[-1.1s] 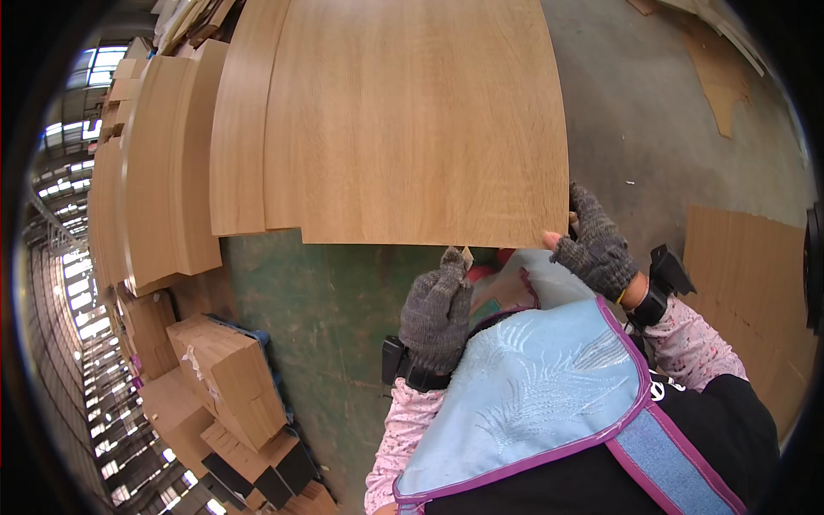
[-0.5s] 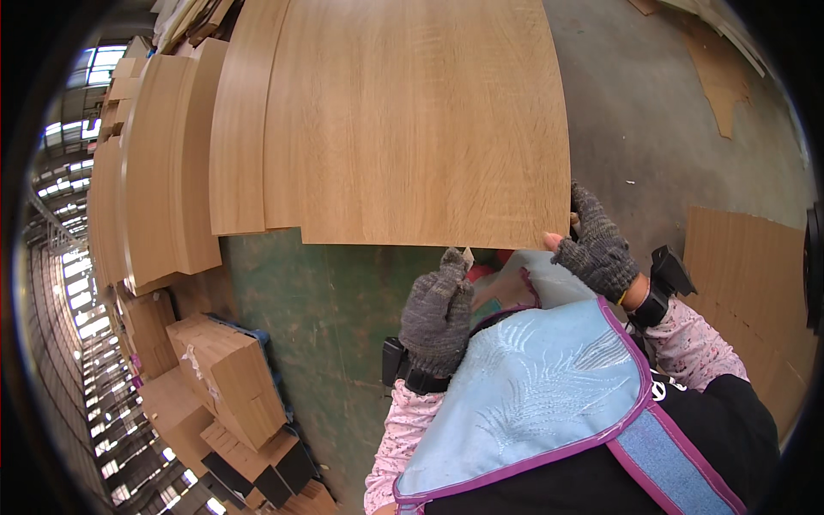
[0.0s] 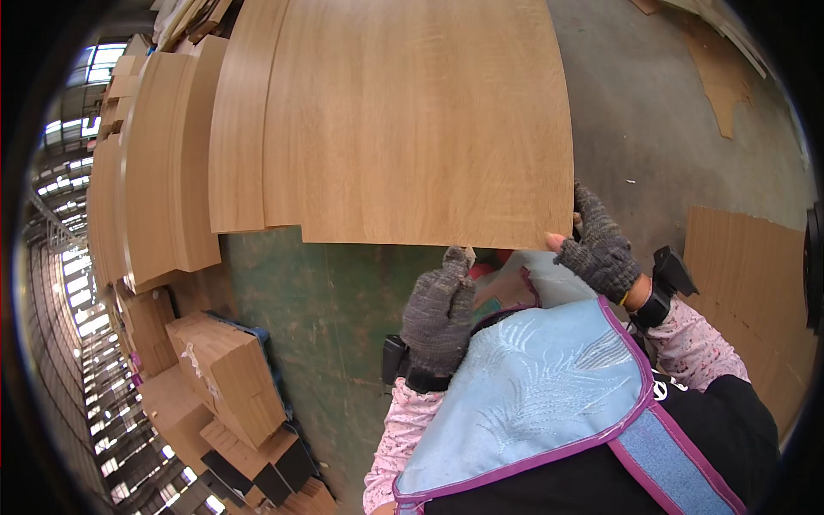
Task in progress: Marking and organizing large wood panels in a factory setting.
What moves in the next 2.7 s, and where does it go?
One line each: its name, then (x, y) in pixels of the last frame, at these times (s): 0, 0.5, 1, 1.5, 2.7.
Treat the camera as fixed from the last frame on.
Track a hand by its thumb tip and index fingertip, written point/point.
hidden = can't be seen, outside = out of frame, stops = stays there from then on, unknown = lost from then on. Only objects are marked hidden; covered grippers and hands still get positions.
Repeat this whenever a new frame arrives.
small metal scraper blade: (470, 256) (405, 251) (437, 253) (461, 255) (462, 257)
left hand: (464, 285)/(462, 267) (406, 279)/(396, 256) (436, 282)/(431, 263) (458, 286)/(451, 262) (458, 283)/(455, 263)

